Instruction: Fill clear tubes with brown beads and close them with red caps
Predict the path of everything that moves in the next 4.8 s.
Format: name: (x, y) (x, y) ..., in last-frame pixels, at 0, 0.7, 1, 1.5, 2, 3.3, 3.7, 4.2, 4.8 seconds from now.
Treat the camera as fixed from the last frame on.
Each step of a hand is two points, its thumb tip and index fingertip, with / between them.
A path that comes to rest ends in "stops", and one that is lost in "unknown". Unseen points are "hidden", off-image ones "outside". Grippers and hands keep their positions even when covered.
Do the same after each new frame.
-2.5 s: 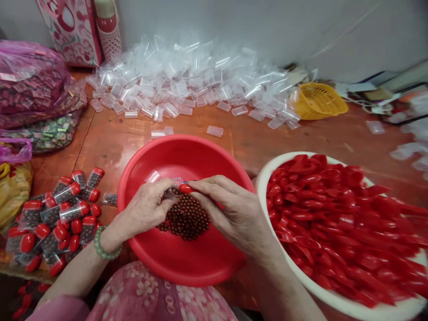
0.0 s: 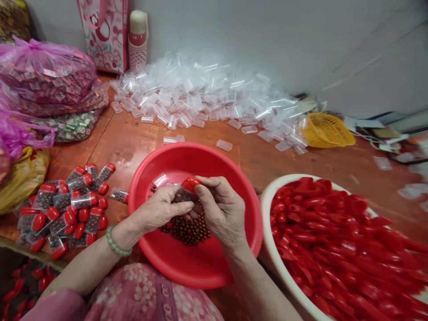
clear tube of brown beads: (184, 196) (181, 198) (182, 198) (181, 207) (170, 224) (110, 185) stops
red cap: (191, 185) (191, 190) (187, 188) (187, 190) (175, 213) (119, 181) stops
clear tube of brown beads: hidden hidden hidden hidden hidden (176, 173) (191, 175) (193, 195) (184, 245)
red plastic basin: (195, 214) (195, 214) (195, 214) (195, 214) (195, 214) (195, 210) (191, 208) (192, 205) (196, 196)
left hand: (202, 208)/(195, 207) (201, 211)/(189, 209) (202, 207)/(192, 210) (183, 179)/(192, 207) unknown
right hand: (196, 185)/(195, 186) (189, 200)/(187, 186) (174, 209)/(182, 179) (172, 211)/(182, 182) (166, 220)/(168, 199) (176, 178)/(174, 170) (190, 177)/(187, 172) (195, 198)/(193, 193) (177, 239)/(182, 239)

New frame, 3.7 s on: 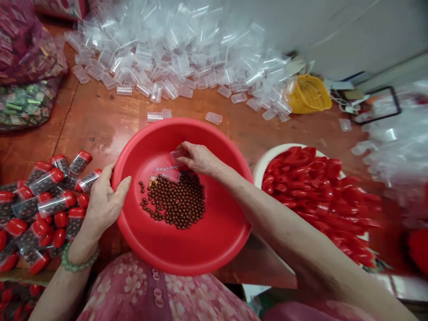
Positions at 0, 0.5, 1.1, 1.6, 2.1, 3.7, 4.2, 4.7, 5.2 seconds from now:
clear tube of brown beads: (179, 157) (182, 178) (178, 233) (163, 209) (155, 203) (193, 219) (192, 230) (178, 230) (174, 225)
red cap: hidden hidden hidden hidden hidden hidden (309, 221) (214, 230) (199, 227)
red plastic basin: (183, 194) (183, 192) (187, 182) (188, 201) stops
left hand: (132, 176)/(124, 164) (133, 177)/(125, 163) (135, 178)/(129, 162) (163, 225)/(171, 198) (170, 212)/(172, 198) (216, 245)/(211, 208) (213, 262)/(207, 214) (208, 250)/(194, 222) (201, 239)/(188, 218)
right hand: (178, 160)/(175, 154) (185, 182)/(182, 176) (170, 228)/(175, 227) (161, 205)/(159, 202) (274, 203)/(262, 201) unknown

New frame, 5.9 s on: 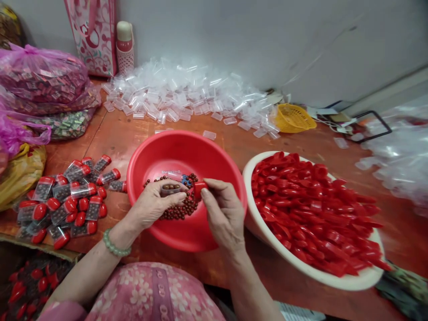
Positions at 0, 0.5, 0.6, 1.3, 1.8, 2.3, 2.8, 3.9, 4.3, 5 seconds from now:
clear tube of brown beads: (171, 189) (172, 181) (174, 182) (169, 181) (174, 183) (172, 186) (167, 185) (165, 183) (167, 184) (169, 183)
red cap: (200, 188) (193, 169) (191, 168) (185, 171) (189, 170) (181, 177) (184, 177) (168, 175) stops
left hand: (191, 196)/(187, 190) (189, 193)/(189, 190) (189, 193)/(188, 190) (182, 189)/(182, 188) (187, 191)/(188, 189) (187, 196)/(188, 195) (180, 193)/(179, 191) (179, 192)/(172, 196) (180, 193)/(170, 198) (185, 195)/(176, 195)
right hand: (201, 191)/(201, 183) (195, 173)/(198, 162) (194, 173)/(196, 163) (189, 175)/(189, 166) (192, 175)/(193, 168) (186, 180)/(181, 173) (190, 181)/(182, 175) (174, 178)/(169, 174) (177, 178)/(173, 173) (175, 182)/(171, 176)

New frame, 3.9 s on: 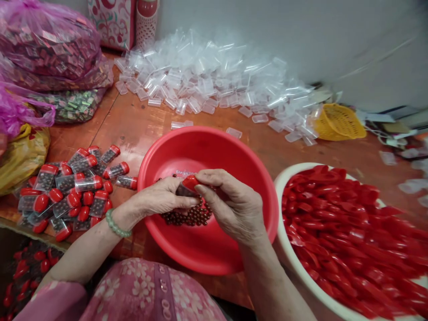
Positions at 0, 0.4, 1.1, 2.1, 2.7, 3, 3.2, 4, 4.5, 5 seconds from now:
clear tube of brown beads: (185, 191) (187, 192) (187, 190) (195, 192) (224, 170) (213, 171) (183, 184) (188, 181) (178, 178) (179, 184)
red cap: (191, 183) (195, 184) (192, 183) (197, 179) (238, 158) (226, 159) (189, 168) (195, 165) (182, 165) (180, 173)
left hand: (204, 207)/(191, 207) (203, 205)/(188, 210) (207, 207)/(195, 206) (195, 167)/(199, 183) (178, 148)/(195, 174) (162, 148)/(177, 165) (165, 150)/(181, 169) (185, 146)/(202, 183) (179, 156)/(186, 167) (172, 163)/(178, 174)
right hand: (198, 187)/(194, 183) (201, 188)/(198, 182) (198, 191)/(195, 185) (186, 198)/(195, 172) (203, 179)/(232, 151) (188, 186)/(209, 157) (177, 192)/(186, 163) (173, 189)/(191, 156) (172, 185)/(177, 159) (167, 194)/(173, 161)

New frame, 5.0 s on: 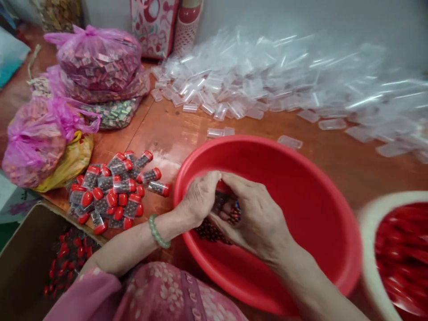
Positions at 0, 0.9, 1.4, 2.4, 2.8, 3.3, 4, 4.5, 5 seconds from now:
clear tube of brown beads: (221, 198) (156, 172) hidden hidden hidden hidden hidden hidden hidden
red cap: (223, 185) (165, 167) hidden hidden hidden hidden hidden hidden hidden
clear tube of brown beads: hidden hidden (219, 181) (206, 230) (206, 222) (222, 208) (252, 204) (249, 210) (238, 196)
red cap: hidden hidden hidden hidden hidden hidden hidden outside (287, 194)
red plastic basin: (264, 223) (264, 223) (252, 211) (252, 202) (252, 217) stops
left hand: (213, 173)/(220, 187) (165, 172)/(164, 167) (197, 182)/(201, 178) (183, 184)/(196, 169) (208, 222)/(215, 197) (238, 217)/(251, 207) (254, 217)/(272, 185) (255, 222)/(259, 175) (259, 214)/(255, 204)
right hand: (206, 207)/(218, 173) (237, 178)/(232, 172) (222, 184)/(219, 180) (204, 225)/(211, 226) (208, 215)/(211, 217) (269, 219)/(260, 221) (406, 292)/(381, 273) outside (287, 203)/(297, 189)

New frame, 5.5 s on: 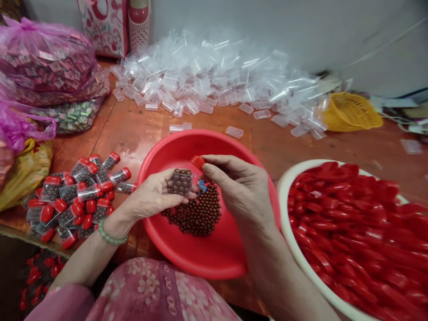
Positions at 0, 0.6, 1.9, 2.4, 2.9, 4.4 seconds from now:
clear tube of brown beads: (181, 182) (179, 184) (179, 181) (177, 182) (179, 183) (171, 177)
red cap: (199, 162) (183, 172) (194, 172) (199, 168) (191, 171) (176, 169)
left hand: (189, 201)/(193, 178) (188, 192)/(195, 184) (184, 187)/(190, 184) (174, 165)/(190, 182) (185, 178)/(191, 183) (183, 179)/(187, 180)
right hand: (200, 166)/(200, 159) (188, 175)/(183, 174) (200, 176)/(194, 176) (205, 171)/(199, 170) (197, 172)/(190, 173) (182, 178)/(178, 174)

